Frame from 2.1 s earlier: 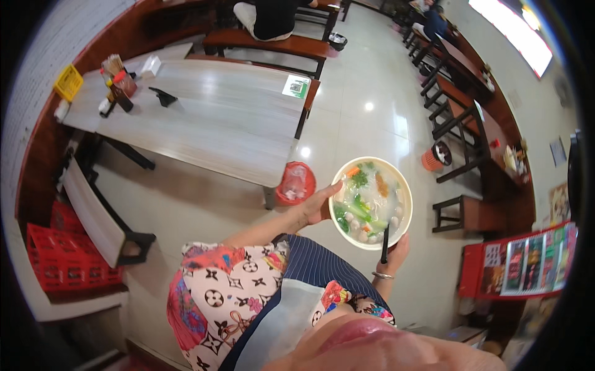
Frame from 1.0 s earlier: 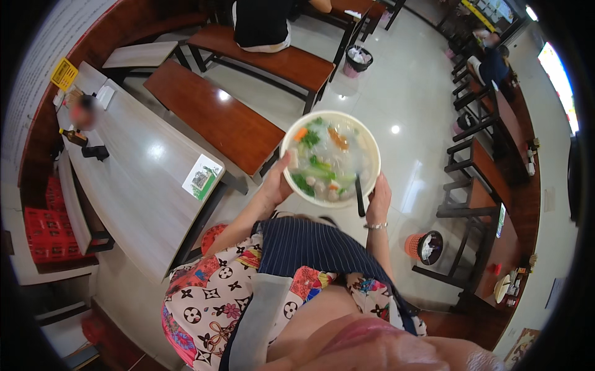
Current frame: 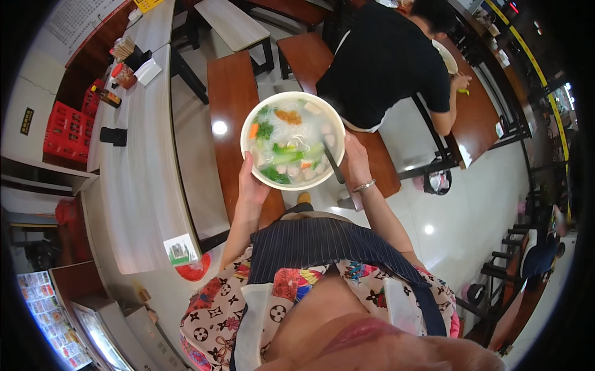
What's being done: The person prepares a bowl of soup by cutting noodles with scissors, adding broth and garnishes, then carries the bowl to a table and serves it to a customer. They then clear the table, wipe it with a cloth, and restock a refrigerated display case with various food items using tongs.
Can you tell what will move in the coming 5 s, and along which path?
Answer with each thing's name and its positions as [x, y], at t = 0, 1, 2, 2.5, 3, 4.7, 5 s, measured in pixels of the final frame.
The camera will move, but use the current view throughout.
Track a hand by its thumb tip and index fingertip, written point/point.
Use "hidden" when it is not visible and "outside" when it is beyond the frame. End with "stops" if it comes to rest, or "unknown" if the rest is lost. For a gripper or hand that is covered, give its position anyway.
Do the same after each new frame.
bowl of noodle soup with black spoon: [293, 141] [289, 127] [320, 57] [320, 38] [315, 16] [362, 12] [362, 12]
left hand: [245, 147]/[262, 137] [245, 135]/[263, 125] [269, 60]/[288, 59] [272, 33]/[288, 38] [270, 8]/[288, 18] [328, 129]/[338, 131] [411, 179]/[408, 183]
right hand: [348, 133]/[338, 127] [342, 123]/[333, 116] [381, 60]/[369, 56] [378, 45]/[366, 41] [371, 25]/[363, 20] [378, 245]/[375, 240] [388, 273]/[383, 276]

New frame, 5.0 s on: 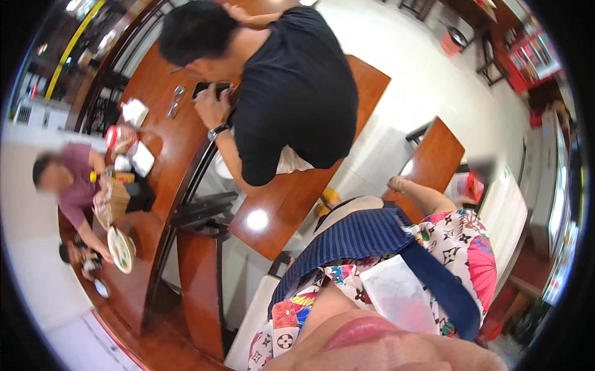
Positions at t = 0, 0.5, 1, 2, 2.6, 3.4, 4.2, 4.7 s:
left hand: [232, 209]/[242, 203] [253, 109]/[261, 111] [276, 120]/[277, 124] [327, 100]/[326, 102] [330, 87]/[329, 88] [388, 23]/[388, 33] [410, 31]/[414, 41] [419, 50]/[415, 60]
right hand: [380, 189]/[383, 194] [377, 192]/[381, 194] [387, 161]/[386, 163] [379, 219]/[380, 222] [413, 192]/[408, 194] [464, 123]/[461, 123] [440, 29]/[435, 29] [422, 15]/[418, 16]

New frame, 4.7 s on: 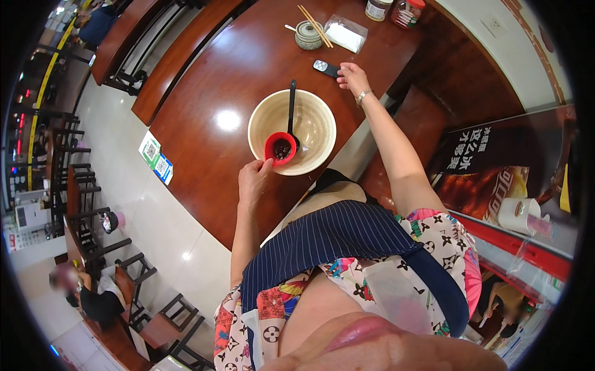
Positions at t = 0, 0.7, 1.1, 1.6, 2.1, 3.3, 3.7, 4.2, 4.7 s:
empty cream bowl with black spoon: [292, 132] [292, 132] [292, 132] [292, 132] [263, 215] [222, 288] [245, 245] [253, 235] [260, 242]
small red sauce dish: [280, 148] [248, 207] [248, 207] [248, 207] [247, 233] [216, 308] [237, 298] [258, 286] [269, 298]
pair of wooden chopsticks: [315, 26] [265, 97] [269, 187] [269, 187] [277, 219] [230, 280] [254, 241] [258, 231] [264, 242]
lidded ceramic condiment pot: [310, 34] [310, 34] [310, 34] [280, 86] [320, 35] [380, 19] [380, 19] hidden hidden
left hand: [271, 161]/[266, 171] [238, 226]/[239, 228] [240, 233]/[242, 233] [245, 256]/[248, 256] [255, 253]/[257, 241] [247, 299]/[243, 293] [267, 264]/[263, 257] [282, 246]/[273, 244] [290, 250]/[282, 251]
right hand: [341, 67]/[339, 66] [314, 117]/[316, 125] [297, 163]/[301, 158] [287, 94]/[272, 66] [320, 41]/[321, 14] [310, 131]/[307, 130] [336, 105]/[331, 104] [283, 81]/[278, 80] [279, 93]/[280, 92]

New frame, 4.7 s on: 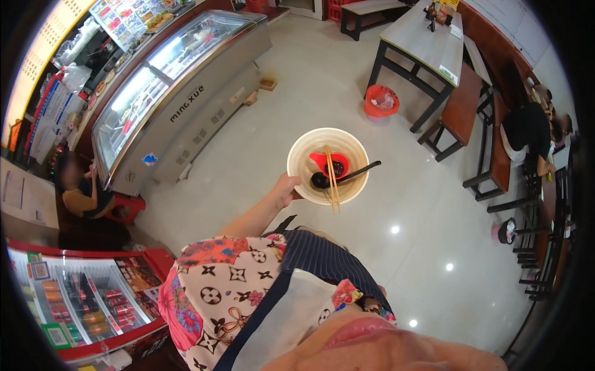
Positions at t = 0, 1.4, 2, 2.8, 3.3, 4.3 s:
empty cream bowl with black spoon: [327, 166] [254, 92] [244, 122] [329, 185] [374, 167] [398, 147]
small red sauce dish: [333, 165] [255, 87] [241, 117] [320, 186] [368, 171] [396, 152]
pair of wooden chopsticks: [332, 179] [259, 125] [256, 144] [330, 192] [369, 177] [386, 161]
blue and gray cleaning cloth: hidden hidden outside outside outside [271, 89]
left hand: [301, 182]/[304, 172] [245, 152]/[239, 145] [260, 165]/[249, 167] [357, 169]/[350, 185] [387, 148]/[383, 163] [403, 136]/[403, 150]
right hand: [375, 288]/[374, 288] [397, 166]/[399, 168] [322, 80]/[322, 82] [209, 30]/[201, 28] [200, 34]/[201, 34] [228, 121]/[233, 125]

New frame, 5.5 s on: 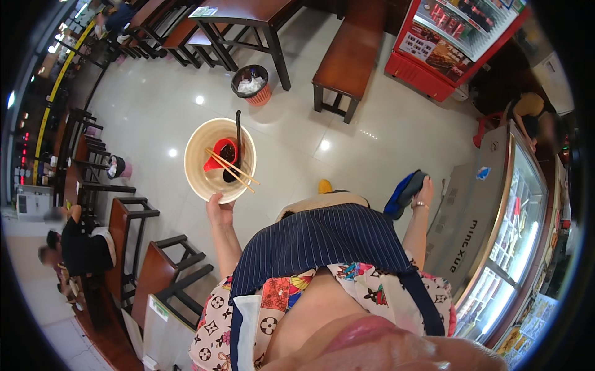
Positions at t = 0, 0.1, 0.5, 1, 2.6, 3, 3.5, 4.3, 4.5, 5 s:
empty cream bowl with black spoon: [220, 160] [221, 165] [220, 162] [217, 158] [269, 190] [263, 190] [257, 188] [265, 196] [268, 199] [283, 198]
small red sauce dish: [223, 153] [223, 157] [222, 157] [220, 152] [269, 185] [264, 184] [258, 182] [266, 189] [268, 194] [279, 195]
pair of wooden chopsticks: [232, 170] [234, 173] [231, 170] [228, 165] [287, 190] [281, 190] [273, 189] [283, 194] [285, 195] [289, 184]
blue and gray cleaning cloth: [404, 194] [402, 169] [380, 115] [383, 45] [358, 61] [288, 89] [355, 67] [320, 83] [316, 80] [276, 91]
left hand: [219, 195]/[217, 186] [221, 195]/[217, 186] [220, 192]/[217, 183] [219, 186]/[216, 180] [261, 214]/[258, 208] [256, 213]/[252, 207] [250, 212]/[246, 207] [262, 219]/[258, 213] [270, 224]/[266, 218] [306, 215]/[300, 214]
right hand: [427, 175]/[422, 174] [422, 155]/[417, 153] [412, 104]/[406, 101] [398, 1]/outside [342, 40]/[340, 37] [282, 99]/[274, 96] [359, 60]/[362, 54] [332, 81]/[335, 62] [317, 89]/[318, 67] [282, 89]/[269, 83]

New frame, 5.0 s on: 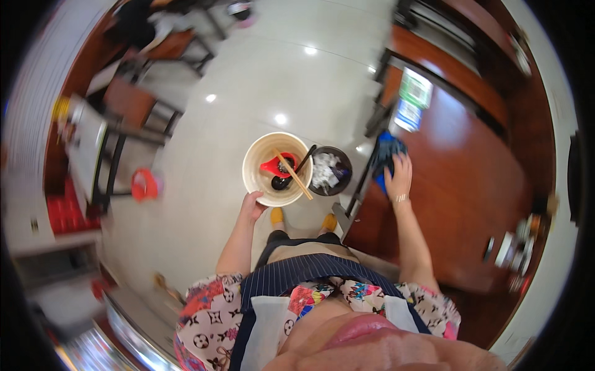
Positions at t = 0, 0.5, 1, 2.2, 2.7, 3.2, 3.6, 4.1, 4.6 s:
empty cream bowl with black spoon: [278, 169] [258, 183] [243, 240] [222, 277] [216, 268] [207, 280] [187, 289] [141, 298] [136, 310]
small red sauce dish: [282, 165] [259, 179] [240, 237] [218, 275] [212, 268] [205, 281] [185, 289] [142, 298] [137, 309]
pair of wooden chopsticks: [293, 174] [275, 177] [252, 231] [229, 269] [217, 258] [205, 270] [184, 277] [135, 286] [127, 299]
blue and gray cleaning cloth: [388, 160] [359, 163] [317, 126] hidden [164, 161] [103, 286] [106, 324] [110, 303] [110, 303]
left hand: [262, 193]/[264, 185] [261, 211]/[259, 202] [266, 258]/[258, 253] [254, 281]/[247, 276] [249, 263]/[244, 266] [238, 269]/[235, 273] [216, 275]/[216, 280] [155, 291]/[157, 298] [186, 286]/[183, 285]
right hand: [388, 169]/[395, 155] [360, 157]/[359, 154] [322, 121]/[322, 117] [297, 98]/[297, 93] [166, 134]/[170, 133] [102, 256]/[106, 256] [110, 291]/[110, 288] [150, 182]/[151, 182] [173, 242]/[177, 244]

